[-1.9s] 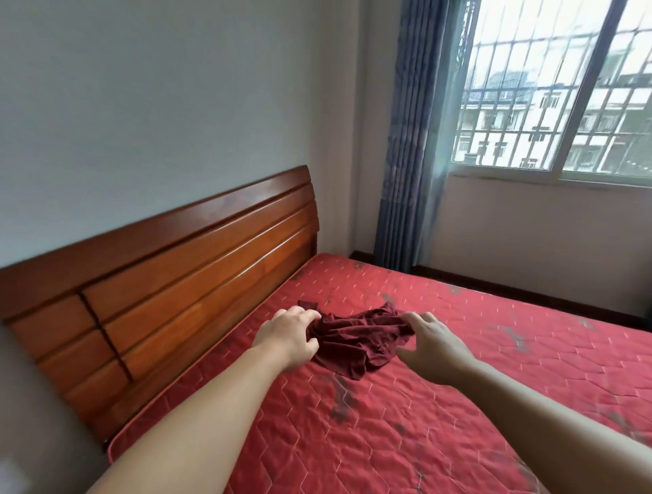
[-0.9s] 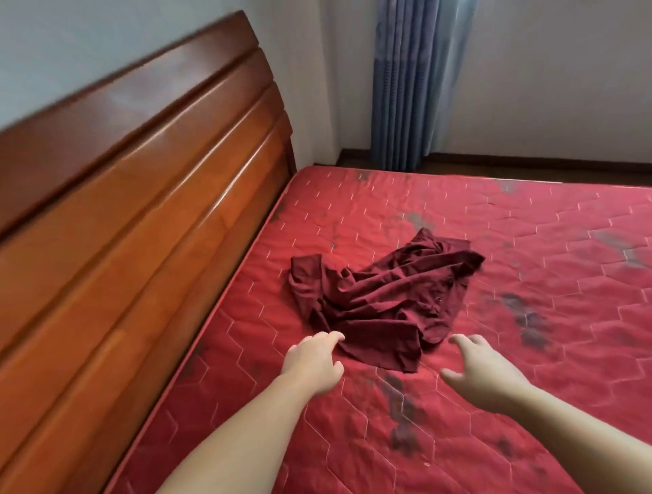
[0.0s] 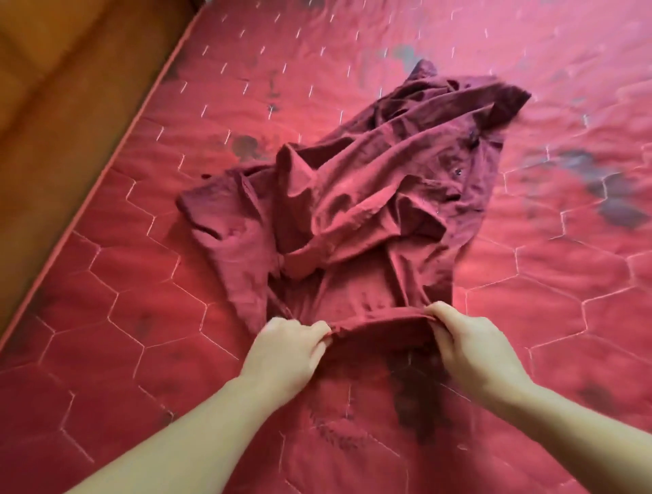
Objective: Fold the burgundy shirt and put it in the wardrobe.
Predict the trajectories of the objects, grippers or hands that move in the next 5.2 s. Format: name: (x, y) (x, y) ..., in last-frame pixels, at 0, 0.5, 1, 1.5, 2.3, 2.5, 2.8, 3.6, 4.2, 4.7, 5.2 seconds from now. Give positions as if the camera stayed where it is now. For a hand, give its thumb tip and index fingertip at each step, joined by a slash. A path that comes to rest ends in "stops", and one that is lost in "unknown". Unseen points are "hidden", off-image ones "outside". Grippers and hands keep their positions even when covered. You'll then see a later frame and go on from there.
burgundy shirt: (362, 209) (549, 318) outside hidden hidden hidden hidden hidden hidden hidden hidden
left hand: (333, 331)/(328, 328) outside/(494, 477) outside unknown
right hand: (432, 324)/(428, 326) outside outside unknown

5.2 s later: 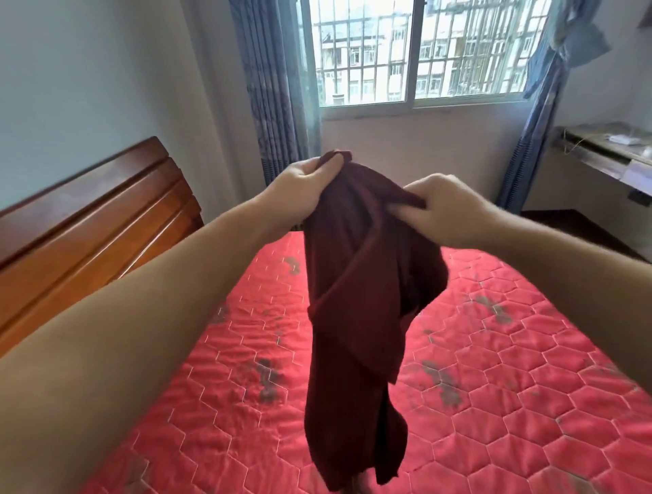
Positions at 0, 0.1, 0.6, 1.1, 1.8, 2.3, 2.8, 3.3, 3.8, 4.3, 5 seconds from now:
burgundy shirt: (362, 311) (361, 308) (391, 257) (394, 278) (418, 292) (406, 302) (419, 321) (405, 305) (424, 321) (406, 341) (406, 351)
left hand: (344, 161)/(355, 176) (341, 170)/(347, 179) (357, 204)/(350, 182) (370, 148)/(374, 158) (383, 202)/(397, 177) (340, 202)/(347, 193) (388, 179)/(394, 196) (390, 275)/(391, 272) (429, 213)/(440, 217) (415, 244)/(429, 248) (329, 249)/(328, 249)
right hand: (385, 209)/(412, 226) (393, 175)/(429, 204) (442, 103)/(438, 119) (462, 176)/(470, 181) (476, 163)/(462, 170) (473, 170)/(469, 178) (422, 247)/(416, 192) (441, 155)/(436, 169) (450, 184)/(448, 186) (430, 288)/(415, 281) (485, 268)/(496, 261)

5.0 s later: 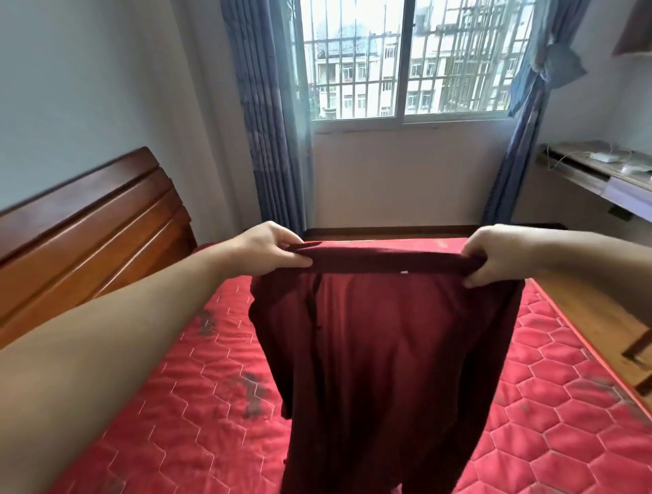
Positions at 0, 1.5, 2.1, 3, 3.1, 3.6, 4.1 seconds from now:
burgundy shirt: (385, 367) (388, 358) (414, 347) (389, 338) (387, 339) (384, 338) (377, 343)
left hand: (310, 263)/(309, 263) (392, 233)/(393, 220) (406, 238)/(421, 245) (365, 215)/(384, 218) (359, 221)/(378, 221) (332, 222)/(348, 217) (334, 215)/(354, 212)
right hand: (464, 283)/(474, 276) (388, 245)/(384, 240) (428, 226)/(420, 241) (476, 293)/(482, 305) (485, 281)/(491, 293) (473, 239)/(464, 241) (464, 246)/(452, 243)

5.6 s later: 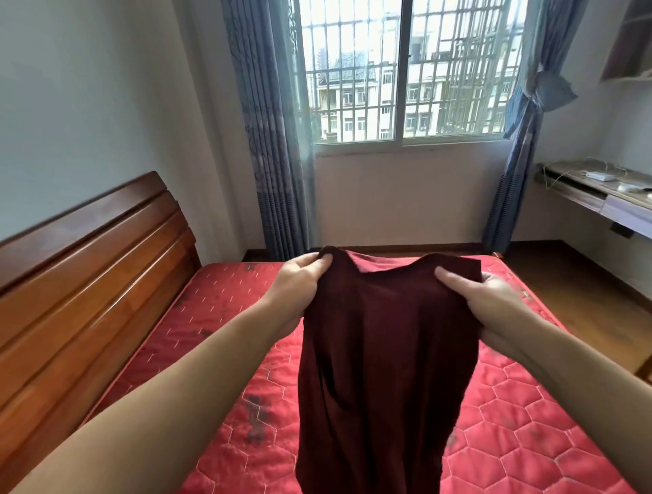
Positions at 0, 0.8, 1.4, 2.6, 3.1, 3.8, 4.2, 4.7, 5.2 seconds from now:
burgundy shirt: (382, 372) (427, 354) (386, 225) (378, 465) (370, 432) (373, 440) (375, 444) (372, 443) (342, 428)
left hand: (333, 256)/(345, 258) (360, 264)/(373, 262) (347, 153)/(356, 148) (350, 449)/(346, 457) (361, 415)/(358, 397) outside/(406, 472) (431, 491)/(425, 467) outside/(420, 482) (333, 427)/(333, 439)
right hand: (430, 272)/(427, 275) (459, 254)/(487, 271) (434, 123)/(433, 138) (404, 453)/(419, 462) (363, 412)/(367, 395) outside (435, 476)/(442, 480) (439, 473)/(445, 473) (323, 457)/(318, 442)

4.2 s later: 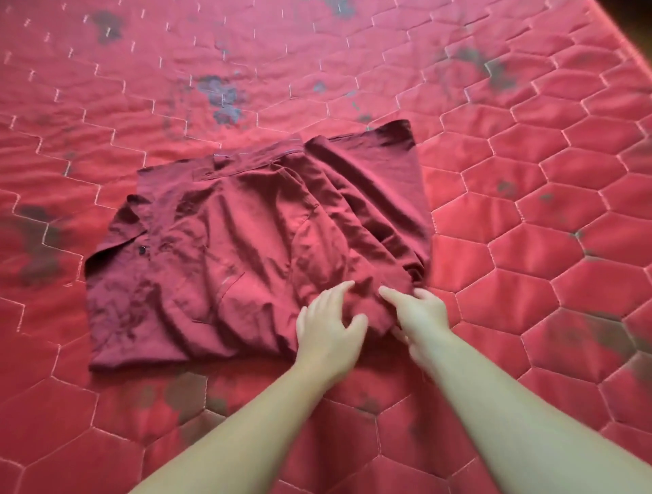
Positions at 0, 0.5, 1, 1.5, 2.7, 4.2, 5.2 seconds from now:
burgundy shirt: (267, 255) (260, 254) (191, 237) (177, 256) (163, 239) (156, 261) (169, 254)
left hand: (365, 315)/(357, 277) (340, 335)/(349, 299) (160, 239)/(170, 259) (119, 243)/(127, 234) (73, 216)/(74, 224) (169, 391)/(176, 373) (176, 324)/(180, 321)
right hand: (375, 289)/(387, 291) (383, 283)/(394, 280) (142, 295)/(135, 269) (153, 238)/(162, 234) (131, 180)/(130, 151) (227, 372)/(235, 367) (245, 355)/(216, 326)

